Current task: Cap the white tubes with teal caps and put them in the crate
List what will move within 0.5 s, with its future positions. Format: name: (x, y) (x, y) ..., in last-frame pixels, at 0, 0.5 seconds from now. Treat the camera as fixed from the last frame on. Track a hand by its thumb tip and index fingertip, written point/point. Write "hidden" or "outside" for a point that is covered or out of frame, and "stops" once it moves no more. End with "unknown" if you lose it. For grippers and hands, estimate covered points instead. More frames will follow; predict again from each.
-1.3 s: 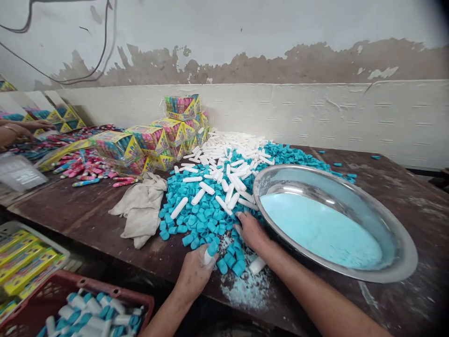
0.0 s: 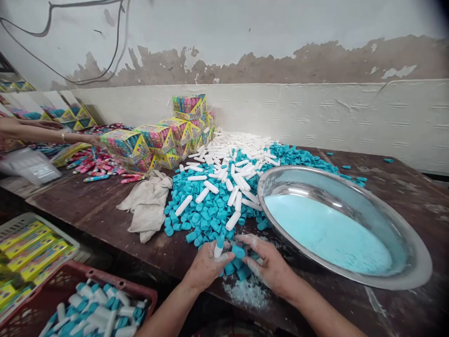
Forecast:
white tube with teal cap: (219, 247) (230, 260)
teal cap: (239, 252) (249, 258)
left hand: (234, 253)/(233, 254) (224, 263)/(230, 258)
right hand: (243, 259)/(233, 243) (252, 256)/(254, 262)

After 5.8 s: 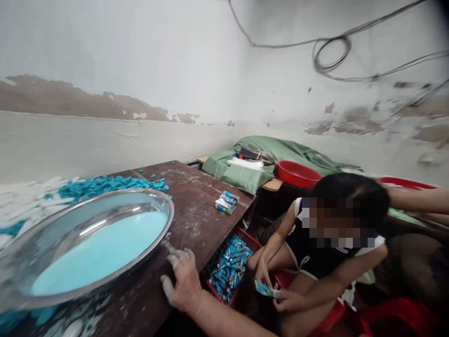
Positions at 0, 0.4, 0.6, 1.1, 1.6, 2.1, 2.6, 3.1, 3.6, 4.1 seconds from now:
white tube: (72, 330) (72, 330) (72, 330) (72, 330) (72, 330) outside (118, 253) (113, 256) (109, 259) (106, 266)
right hand: (161, 285)/(164, 261) (165, 275)/(163, 260) (163, 275)/(163, 260) (159, 278)/(162, 262) (125, 312)/(108, 315) outside (119, 245)/(112, 254) (110, 256)/(112, 259) (111, 252)/(102, 259) (106, 260)/(99, 266)

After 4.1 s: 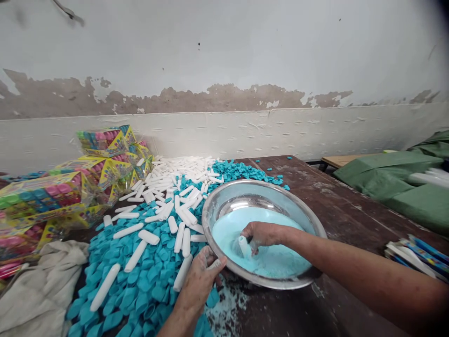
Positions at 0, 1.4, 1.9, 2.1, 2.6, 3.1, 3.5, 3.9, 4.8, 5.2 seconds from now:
white tube: (245, 247) (253, 230) (218, 267) (200, 286) outside outside outside outside outside outside
teal cap: hidden hidden hidden hidden hidden hidden (191, 331) outside (199, 330) outside
left hand: (228, 253)/(226, 251) (248, 237)/(252, 235) unknown
right hand: (255, 250)/(249, 251) (273, 240)/(253, 229) (272, 257)/(262, 250) (277, 308)/(260, 290) (241, 330)/(232, 323) (198, 336)/(199, 320) (194, 331)/(192, 331) outside outside outside/(216, 316)

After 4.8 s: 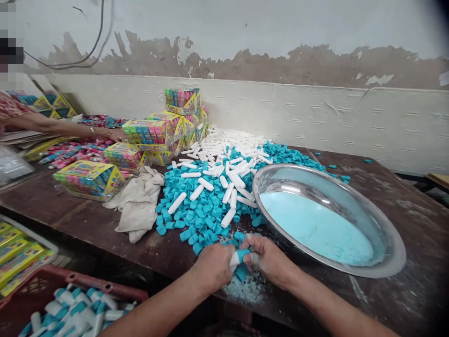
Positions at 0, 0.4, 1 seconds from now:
white tube: (234, 261) (93, 312) hidden
teal cap: (243, 256) (112, 292) hidden
left hand: (229, 264)/(231, 260) (120, 305)/(112, 307) (219, 225)/(217, 219)
right hand: (247, 262)/(244, 257) (262, 270)/(255, 255) unknown

